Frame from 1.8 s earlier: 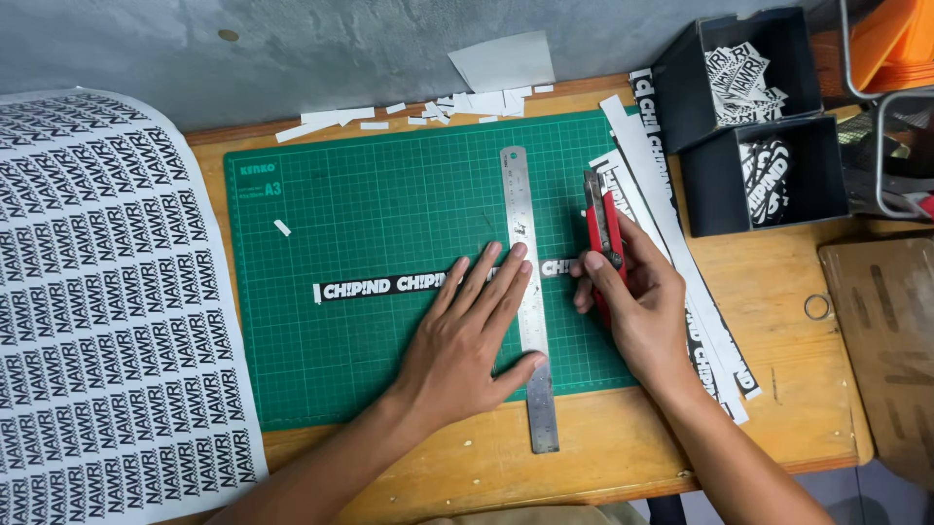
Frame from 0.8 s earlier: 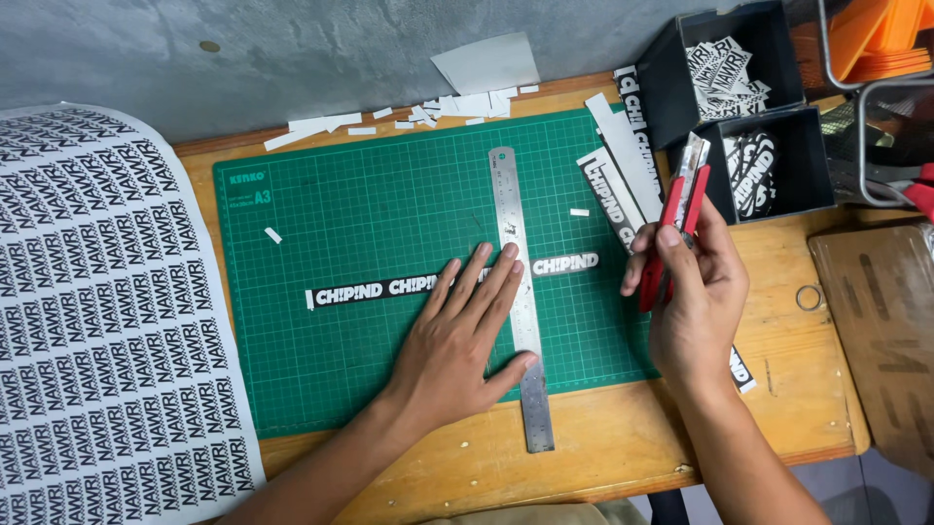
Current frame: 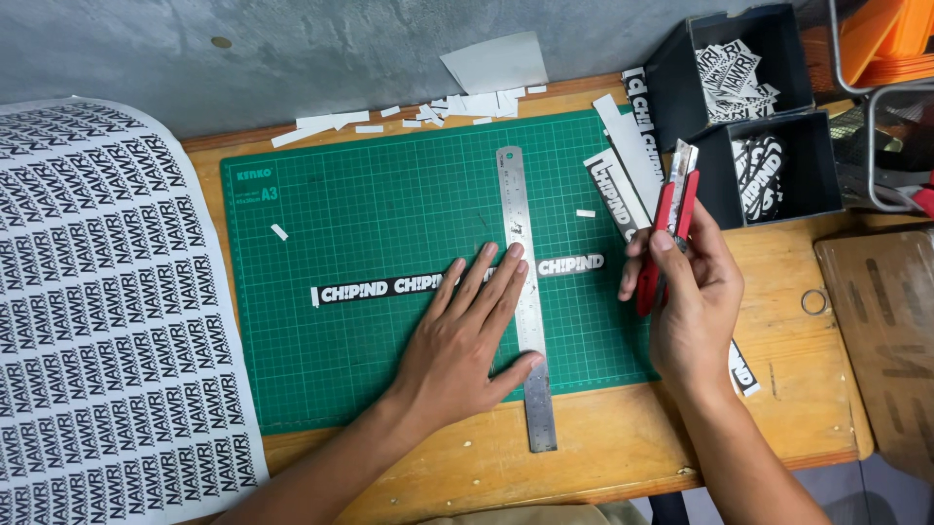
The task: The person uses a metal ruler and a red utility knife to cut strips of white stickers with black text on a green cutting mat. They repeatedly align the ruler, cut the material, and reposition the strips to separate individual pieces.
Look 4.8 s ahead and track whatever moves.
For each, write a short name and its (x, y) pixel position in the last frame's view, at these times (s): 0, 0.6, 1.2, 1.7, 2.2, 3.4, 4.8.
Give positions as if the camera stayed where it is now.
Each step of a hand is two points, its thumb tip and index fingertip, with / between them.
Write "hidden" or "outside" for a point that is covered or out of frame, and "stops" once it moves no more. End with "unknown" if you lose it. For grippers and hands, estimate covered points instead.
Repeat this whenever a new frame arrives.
red utility knife: (671, 222) (671, 221) (671, 221) (683, 219) (692, 219) (547, 317) (562, 311)
metal ruler: (525, 299) (525, 299) (525, 299) (526, 299) (525, 302) (521, 301) (501, 312)
CHIPIND sticker strip: (436, 281) (436, 281) (436, 281) (436, 281) (436, 281) (436, 281) (417, 285)
single CHIPIND sticker: hidden hidden hidden hidden hidden (565, 266) (525, 228)
right hand: (661, 233)/(671, 187) (660, 235)/(671, 188) (661, 234)/(671, 188) (674, 232)/(685, 185) (679, 229)/(722, 166) (553, 357)/(552, 289) (559, 335)/(553, 275)

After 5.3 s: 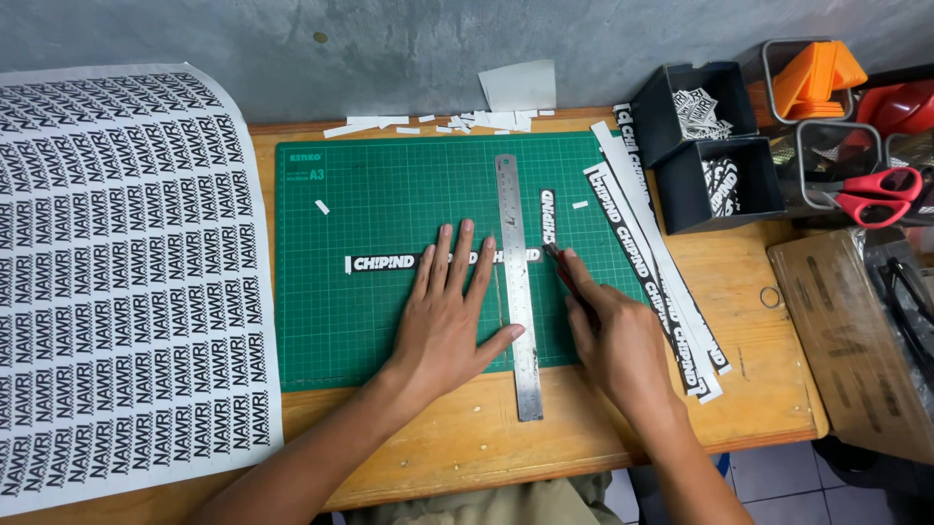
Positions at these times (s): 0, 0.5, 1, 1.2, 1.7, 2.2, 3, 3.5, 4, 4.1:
red utility knife: (571, 284) (573, 283) (598, 276) (599, 278) (602, 281) (585, 279) (608, 210) (629, 222) (636, 219) (636, 219)
CHIPIND sticker strip: (442, 260) (443, 260) (441, 261) (465, 271) (480, 273) (478, 274) (489, 275) stops
left hand: (525, 330)/(491, 241) (525, 330)/(492, 241) (541, 331)/(497, 245) (556, 338)/(523, 255) (536, 333)/(535, 267) (530, 338)/(514, 266) (536, 325)/(518, 253) stops
right hand: (577, 305)/(569, 255) (572, 305)/(569, 253) (590, 297)/(601, 245) (590, 296)/(601, 245) (593, 302)/(609, 255) (579, 303)/(593, 257) (605, 216)/(615, 178) (631, 217)/(618, 194) (639, 213)/(626, 193) (640, 213)/(627, 192)

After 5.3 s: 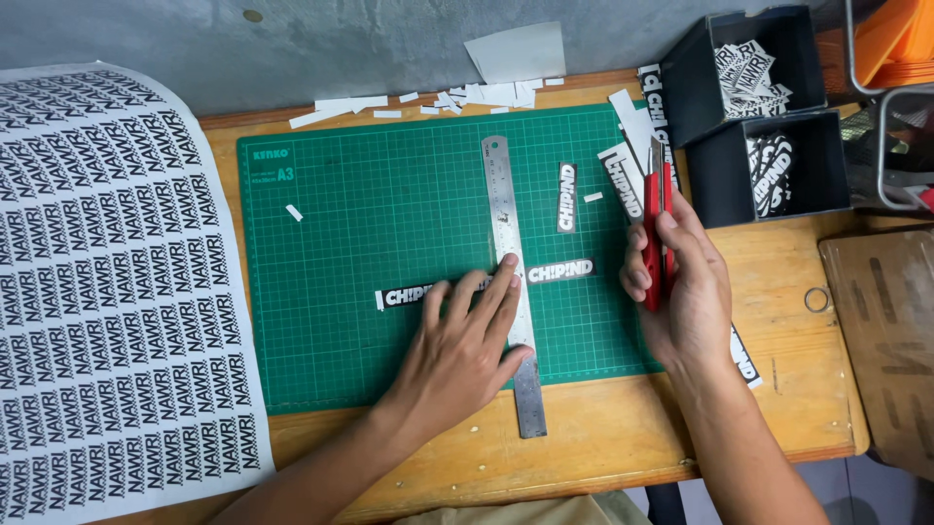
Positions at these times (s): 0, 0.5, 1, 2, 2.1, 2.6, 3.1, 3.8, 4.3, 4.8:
red utility knife: (657, 222) (639, 220) (551, 303) (556, 325) (554, 326) (555, 310) (554, 311) (595, 301) (590, 296) (564, 303)
metal ruler: (514, 286) (514, 288) (510, 290) (497, 299) stops
CHIPIND sticker strip: (483, 284) (483, 284) (483, 284) (474, 282) (443, 285) (439, 286) (444, 287) (507, 284) stops
single CHIPIND sticker: hidden hidden (561, 273) (555, 271) (554, 270) (519, 229) (548, 223) stops
left hand: (533, 348)/(516, 280) (532, 349)/(513, 288) (527, 357)/(514, 293) (515, 363)/(498, 303) (513, 361)/(495, 301) (508, 360)/(497, 297) (486, 336)/(492, 291) (473, 286)/(484, 209) (492, 292)/(486, 222) (529, 347)/(499, 254)
right hand: (662, 217)/(646, 183) (639, 222)/(639, 179) (550, 342)/(548, 273) (563, 364)/(556, 295) (560, 364)/(551, 295) (563, 350)/(556, 282) (563, 345)/(553, 280) (588, 333)/(597, 264) (581, 321)/(601, 266) (550, 329)/(568, 267)

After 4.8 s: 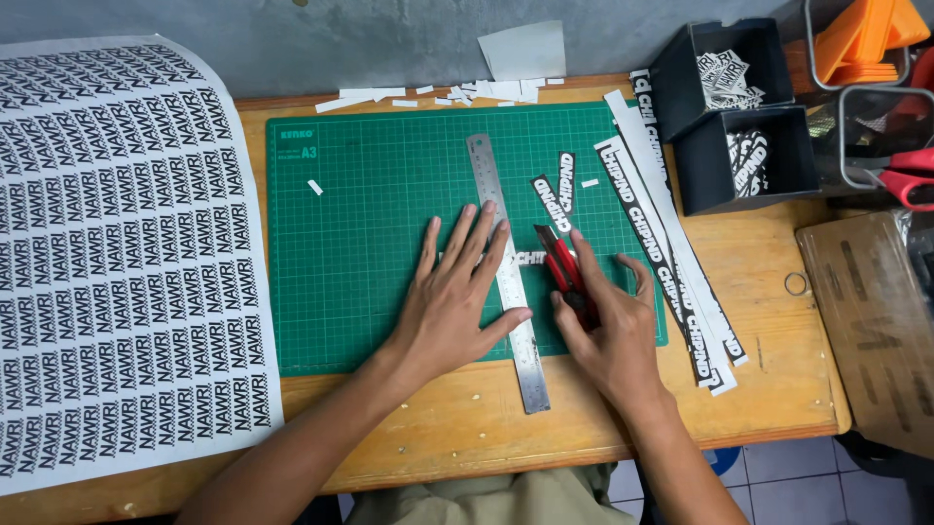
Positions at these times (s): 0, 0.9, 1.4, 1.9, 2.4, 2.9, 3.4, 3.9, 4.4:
red utility knife: (566, 271) (555, 274) (570, 269) (570, 270) (628, 206) (658, 191) stops
metal ruler: (508, 271) (498, 291) (503, 289) (512, 274) (516, 270) stops
left hand: (533, 314)/(507, 226) (508, 329)/(508, 244) (528, 319)/(518, 235) (524, 312)/(511, 224) (531, 317)/(519, 225) stops
right hand: (552, 298)/(570, 236) (546, 302)/(559, 238) (555, 296)/(573, 233) (554, 296)/(574, 231) (612, 226)/(625, 162) (644, 197)/(660, 154) stops

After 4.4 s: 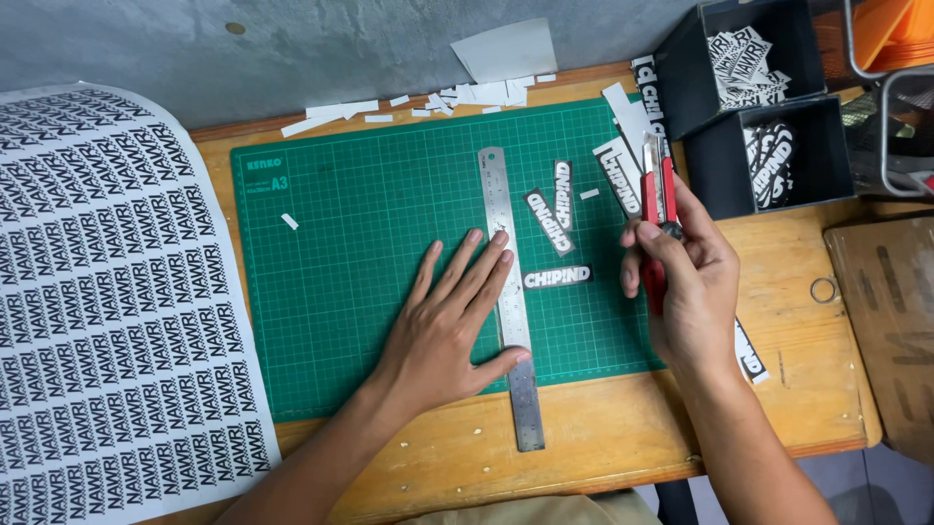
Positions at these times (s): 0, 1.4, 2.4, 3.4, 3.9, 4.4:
red utility knife: (658, 214) (578, 291) (536, 312) (532, 321) (575, 345) (594, 335)
CHIPIND sticker strip: (528, 280) (528, 280) (528, 280) (528, 280) (504, 283) (479, 285)
single CHIPIND sticker: hidden hidden (553, 279) (553, 279) (549, 296) (620, 269)
left hand: (532, 349)/(514, 254) (528, 355)/(508, 267) (522, 360)/(503, 283) (519, 350)/(505, 286) (519, 351)/(506, 284) (460, 278)/(465, 216)
right hand: (642, 225)/(659, 166) (578, 325)/(574, 251) (542, 350)/(542, 286) (545, 363)/(540, 290) (581, 378)/(571, 308) (593, 367)/(597, 295)

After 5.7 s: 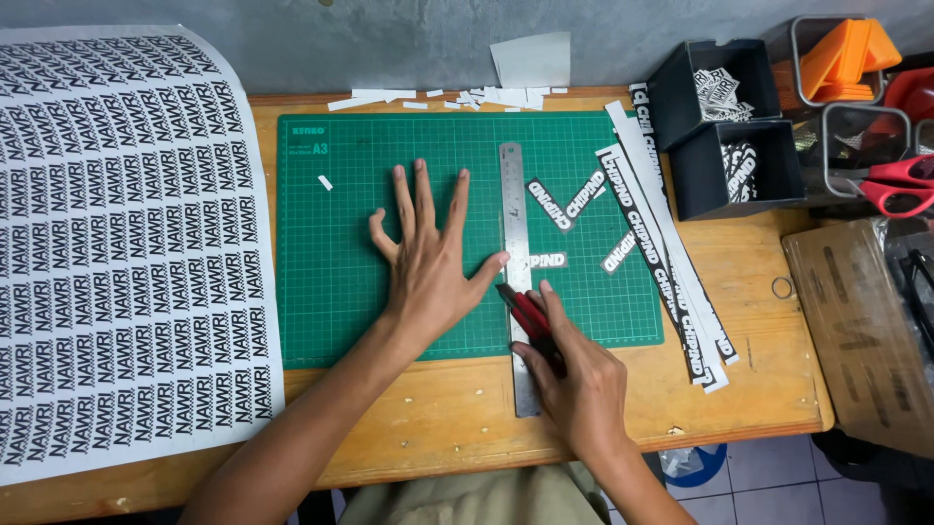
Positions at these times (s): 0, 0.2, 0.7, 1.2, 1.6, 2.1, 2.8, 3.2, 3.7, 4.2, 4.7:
red utility knife: (533, 324) (543, 316) (563, 279) (579, 278) (554, 284) (566, 280) (564, 281) (564, 280) (567, 280) (598, 272) (574, 284)
metal ruler: (518, 277) (514, 278) (515, 277) (503, 286) (500, 281) (509, 276) stops
left hand: (506, 261)/(464, 177) (513, 259)/(482, 183) (539, 310)/(525, 219) (522, 321)/(508, 237) (517, 313)/(506, 228) (525, 307)/(517, 222) (524, 309)/(517, 224) (526, 311)/(515, 226) (525, 310)/(510, 241) (523, 312)/(505, 259) (523, 313)/(504, 258)
right hand: (514, 350)/(543, 285) (534, 340)/(559, 286) (558, 297)/(578, 280) (573, 300)/(593, 286) (550, 309)/(569, 285) (564, 302)/(579, 282) (564, 304)/(578, 283) (563, 302)/(577, 283) (565, 301)/(577, 284) (584, 298)/(604, 246) (566, 303)/(579, 255)

